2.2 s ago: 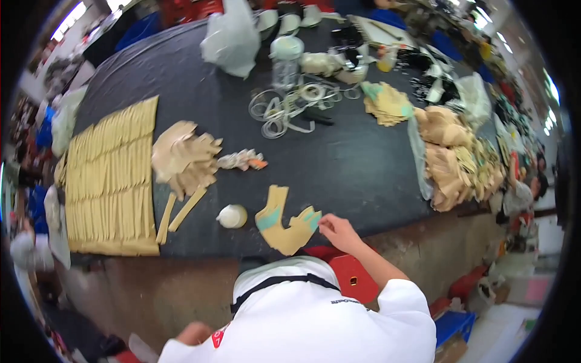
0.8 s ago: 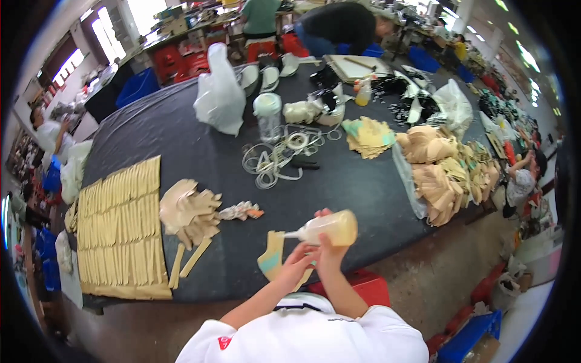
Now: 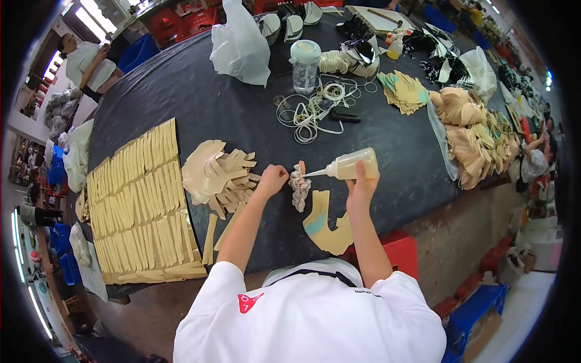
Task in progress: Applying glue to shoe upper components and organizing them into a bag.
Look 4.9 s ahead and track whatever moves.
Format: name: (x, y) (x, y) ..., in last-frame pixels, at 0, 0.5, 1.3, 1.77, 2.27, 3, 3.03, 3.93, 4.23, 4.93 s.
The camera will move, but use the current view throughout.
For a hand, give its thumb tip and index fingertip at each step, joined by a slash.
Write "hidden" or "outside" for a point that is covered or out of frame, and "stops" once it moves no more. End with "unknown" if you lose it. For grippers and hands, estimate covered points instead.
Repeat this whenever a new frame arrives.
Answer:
translucent glue squeeze bottle: (353, 165) (343, 168) (358, 188) (364, 181) (388, 177) (476, 180) (474, 181) (432, 210) (426, 201) (437, 177)
crumpled white and orange rag: (300, 187) (303, 187) (311, 200) (315, 209) (317, 221) (290, 236) (293, 219) (280, 160) stops
left hand: (287, 176)/(285, 175) (294, 180)/(291, 177) (300, 185)/(309, 183) (314, 201)/(316, 189) (322, 211)/(325, 207) (290, 230)/(292, 218) (288, 216)/(288, 203) (328, 215)/(324, 208) (334, 206)/(336, 204) (337, 203)/(338, 203)
right hand: (361, 161)/(366, 157) (346, 165)/(357, 162) (350, 191)/(379, 174) (363, 183)/(385, 168) (408, 174)/(401, 158) (499, 190)/(488, 165) (499, 191)/(488, 165) (423, 205)/(448, 195) (425, 201)/(438, 187) (448, 174)/(453, 160)

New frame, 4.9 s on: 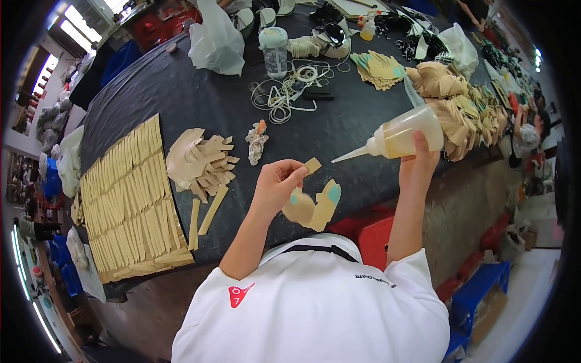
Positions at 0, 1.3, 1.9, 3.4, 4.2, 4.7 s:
translucent glue squeeze bottle: (408, 134) (403, 129) (442, 174) (424, 196) (389, 187) (385, 139)
tan U-shaped shoe upper with teal marks: (299, 208) (292, 211) (322, 179) (347, 144) stops
tan U-shaped shoe upper with teal marks: (322, 214) (322, 214) (322, 214) (322, 214) (315, 213) (264, 221)
left hand: (305, 169)/(308, 170) (301, 178)/(305, 182) (349, 151)/(342, 150) (305, 145)/(294, 141) (298, 181)/(294, 179) (289, 175)/(295, 181)
right hand: (417, 129)/(423, 118) (426, 121)/(417, 105) (462, 170)/(435, 161) (438, 189)/(420, 187) (405, 175)/(383, 178) (404, 133)/(390, 122)

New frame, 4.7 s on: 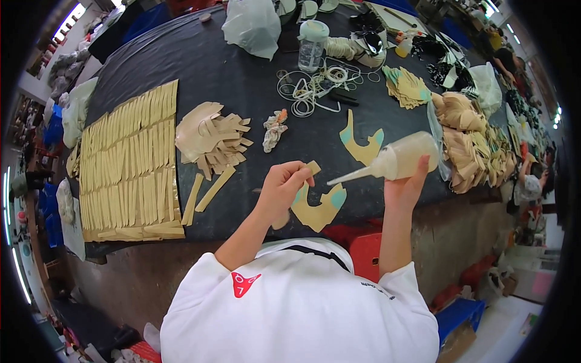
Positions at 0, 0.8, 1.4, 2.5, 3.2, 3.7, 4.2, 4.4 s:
translucent glue squeeze bottle: (405, 157) (399, 142) (413, 160) (442, 236) (431, 221) (403, 196) (393, 191) (396, 178)
tan U-shaped shoe upper with teal marks: (281, 213) (268, 195) (286, 202) (362, 156) stops
tan U-shaped shoe upper with teal marks: (317, 216) (317, 216) (317, 216) (317, 216) (317, 216) (317, 215) (315, 215) (314, 201)
left hand: (307, 170)/(311, 178) (296, 180)/(302, 193) (325, 174)/(325, 185) (353, 123)/(346, 127) (326, 121)/(316, 120) (302, 177)/(296, 172) (305, 174)/(301, 169) (322, 177)/(323, 176)
right hand: (425, 156)/(412, 142) (426, 140)/(411, 119) (439, 157)/(415, 140) (458, 237)/(444, 227) (447, 219)/(430, 213) (421, 189)/(400, 186) (411, 183)/(393, 180) (416, 170)/(401, 165)

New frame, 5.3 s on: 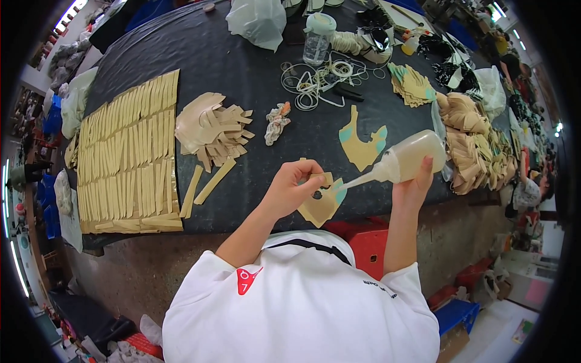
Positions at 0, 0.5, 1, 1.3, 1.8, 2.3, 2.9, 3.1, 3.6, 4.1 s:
translucent glue squeeze bottle: (410, 158) (415, 167) (445, 221) (444, 241) (432, 234) (424, 221) (401, 194) (401, 183) (407, 171) (407, 174)
tan U-shaped shoe upper with teal marks: (304, 197) (320, 188) (389, 160) (423, 167) (368, 158) (362, 156) stops
tan U-shaped shoe upper with teal marks: (320, 211) (320, 211) (320, 211) (320, 211) (320, 211) (320, 211) (320, 211) (319, 201) (318, 199) (322, 202)
left hand: (323, 180)/(322, 184) (335, 177)/(336, 181) (414, 151)/(415, 150) (433, 132)/(435, 138) (357, 125)/(350, 122) (323, 116)/(315, 111) (309, 171)/(303, 168) (325, 177)/(326, 176) (331, 189)/(324, 205) (332, 192)/(324, 208)
right hand: (432, 158)/(423, 140) (437, 166)/(425, 150) (463, 224)/(451, 212) (461, 246)/(453, 234) (450, 236)/(440, 227) (442, 221)/(430, 213) (421, 189)/(405, 183) (420, 180)/(407, 172) (426, 171)/(417, 158) (426, 175)/(416, 159)

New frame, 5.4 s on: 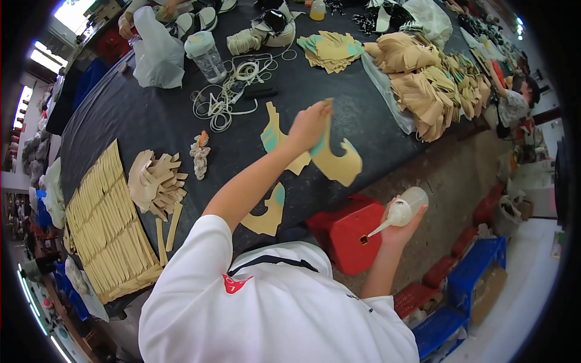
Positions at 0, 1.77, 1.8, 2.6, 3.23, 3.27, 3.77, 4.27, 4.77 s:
translucent glue squeeze bottle: (406, 207) (321, 156) (319, 156) (345, 166) (364, 174) (371, 175) (414, 207) (387, 186) (231, 156)
tan U-shaped shoe upper with teal marks: (339, 167) (284, 159) (284, 159) (284, 159) (284, 159) (284, 159) (284, 159) hidden hidden
tan U-shaped shoe upper with teal marks: (266, 221) (249, 226) (245, 229) (228, 243) (258, 216) (266, 206) (337, 150) (299, 162) (291, 164)
left hand: (327, 110)/(329, 111) (247, 205)/(253, 214) (246, 207)/(252, 217) (235, 220)/(242, 229) (271, 191)/(279, 192) (280, 187)/(284, 187) (334, 97)/(326, 101) (282, 139)/(273, 138) (242, 288)/(249, 277)
right hand: (426, 206)/(410, 196) (343, 147)/(336, 135) (342, 147)/(335, 135) unknown

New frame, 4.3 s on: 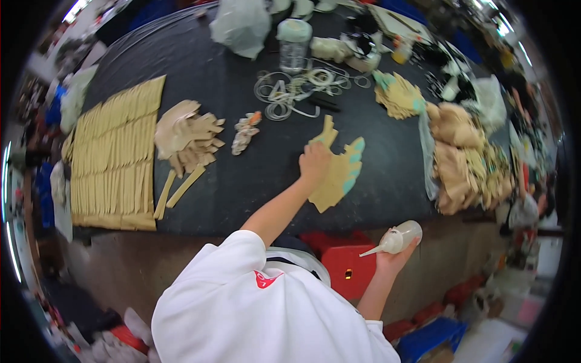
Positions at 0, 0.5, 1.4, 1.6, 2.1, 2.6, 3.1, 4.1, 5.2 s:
translucent glue squeeze bottle: (400, 238) (290, 149) (276, 170) stops
filled clear plastic bag with handwriting: (58, 183) (58, 183) (58, 183) (58, 183) (58, 183) (57, 189) (61, 193) (49, 198) (56, 198)
left hand: (329, 154)/(321, 149) (262, 278)/(269, 269) outside (73, 346)/(76, 345) (43, 248)/(46, 248) (59, 203)/(56, 198) (58, 205)/(56, 204) (49, 210)/(44, 199) (49, 207)/(50, 200)
right hand: (419, 238)/(408, 227) (300, 154)/(292, 138) (165, 200)/(159, 184) (112, 202)/(108, 193) (68, 193)/(67, 189) (62, 201)/(61, 198) (69, 202)/(70, 201) (51, 211)/(48, 208) (53, 199)/(56, 193)

